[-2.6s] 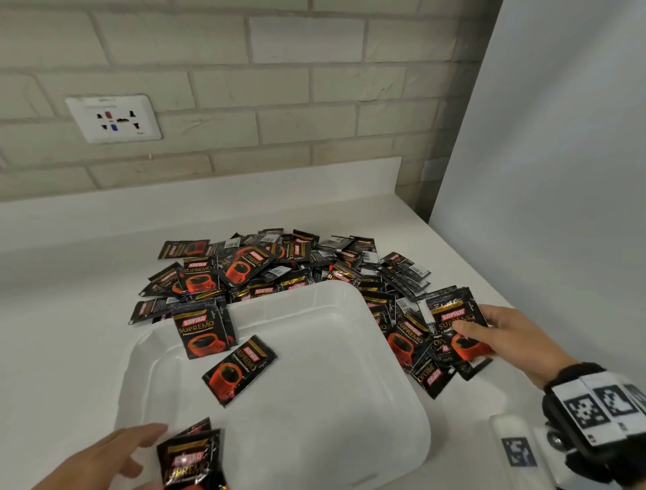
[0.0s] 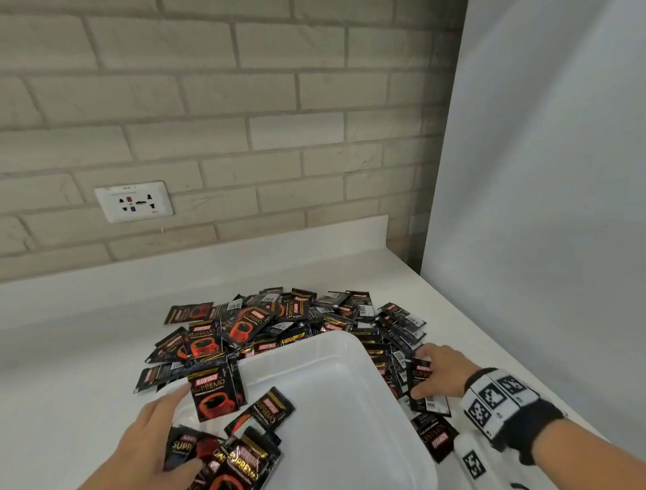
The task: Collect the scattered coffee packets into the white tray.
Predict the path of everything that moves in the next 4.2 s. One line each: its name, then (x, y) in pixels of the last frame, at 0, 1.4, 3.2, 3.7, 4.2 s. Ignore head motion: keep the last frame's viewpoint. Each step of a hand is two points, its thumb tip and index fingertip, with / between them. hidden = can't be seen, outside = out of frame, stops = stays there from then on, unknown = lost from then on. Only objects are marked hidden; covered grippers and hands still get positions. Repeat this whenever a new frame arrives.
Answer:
small bunch of black coffee packets: (423, 384) (238, 453) (250, 443) stops
black coffee packet with barcode: (436, 435) (433, 443) (302, 444) stops
left hand: (196, 485)/(199, 381) (238, 462)/(255, 418) unknown
right hand: (407, 394)/(412, 350) (407, 428)/(401, 382) unknown

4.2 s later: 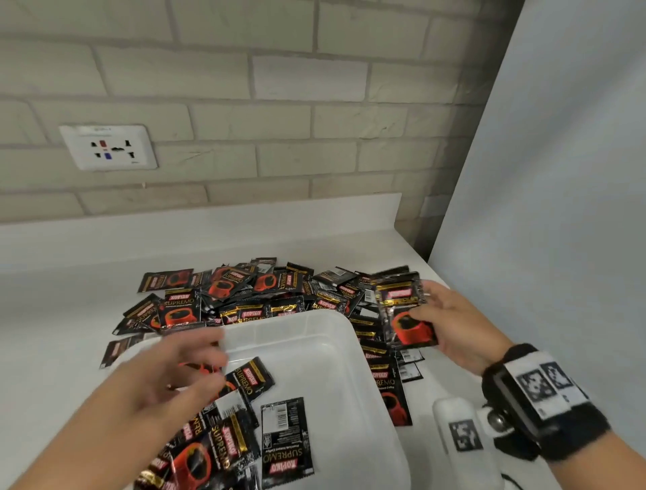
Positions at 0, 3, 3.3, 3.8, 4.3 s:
stack of black and red coffee packets: (405, 311) (143, 471) hidden hidden hidden
stack of Kopiko Supremo packets: (387, 386) (374, 354) (390, 349) (350, 324) (301, 331)
few black coffee packets with barcodes: hidden hidden hidden (402, 361) (387, 358)
left hand: (233, 383)/(233, 336) (107, 476)/(104, 401) (251, 393)/(264, 356) (361, 325)/(369, 307) (315, 328)/(318, 316)
right hand: (403, 312)/(392, 287) (355, 357)/(357, 336) (383, 335)/(387, 332) (380, 290)/(377, 294) (375, 370)/(370, 312)

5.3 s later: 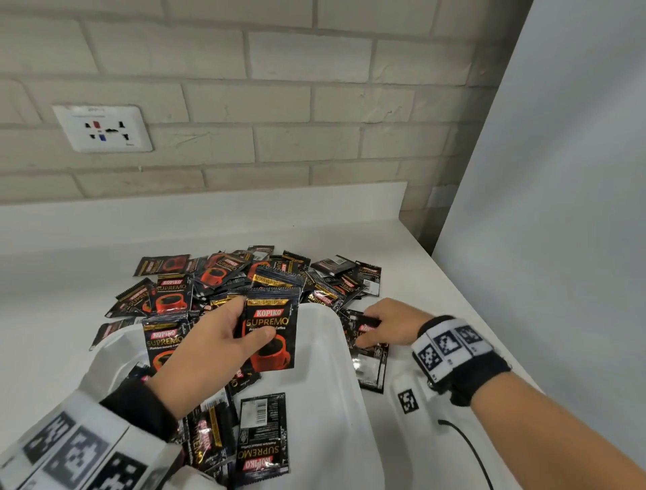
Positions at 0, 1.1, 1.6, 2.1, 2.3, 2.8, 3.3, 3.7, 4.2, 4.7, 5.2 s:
stack of Kopiko Supremo packets: (268, 330) (241, 365) hidden hidden hidden hidden hidden hidden hidden hidden hidden
few black coffee packets with barcodes: (368, 354) (256, 432) (280, 450) hidden hidden hidden hidden hidden hidden hidden hidden
heap of black coffee packets: (343, 280) (343, 280) (343, 280) hidden hidden hidden hidden hidden (412, 437) stops
single black coffee packet: hidden hidden hidden hidden hidden hidden hidden hidden hidden (412, 314) (297, 365)
left hand: (274, 329)/(280, 313) (258, 399)/(268, 355) (271, 473)/(302, 389) unknown
right hand: (351, 342)/(361, 337) (256, 416)/(262, 386) (328, 412)/(321, 397) unknown

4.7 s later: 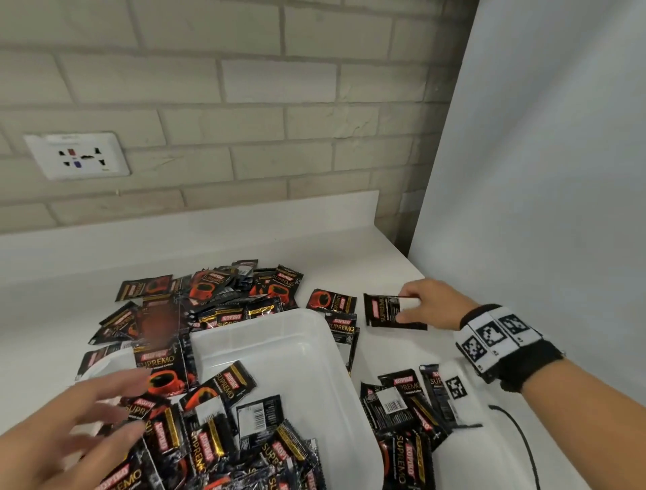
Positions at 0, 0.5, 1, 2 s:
single black coffee packet: (394, 311) (294, 364) (252, 375) (272, 336)
left hand: outside/(131, 420) (294, 357)/(301, 333) (251, 383)/(258, 355) (288, 329)/(286, 320)
right hand: (394, 315)/(392, 305) (317, 328)/(315, 310) (332, 349)/(338, 335) (323, 311)/(327, 283)

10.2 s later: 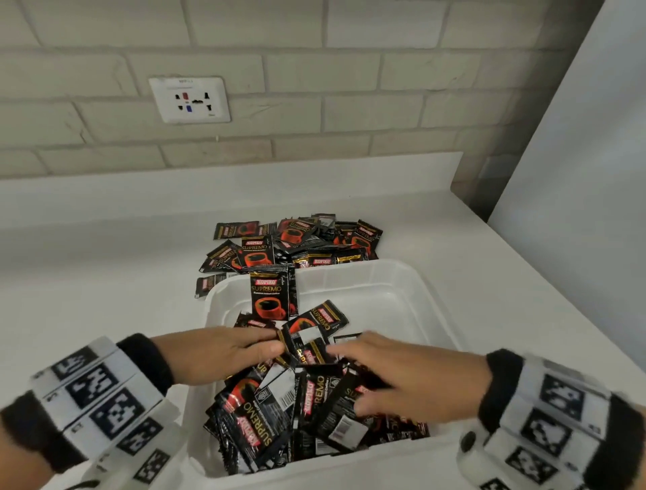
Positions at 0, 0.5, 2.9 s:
handful of black coffee packets: (338, 406) (312, 417) hidden
left hand: (289, 337)/(292, 330) (228, 371)/(253, 313) unknown
right hand: (342, 402)/(315, 343) (327, 340)/(326, 297) unknown

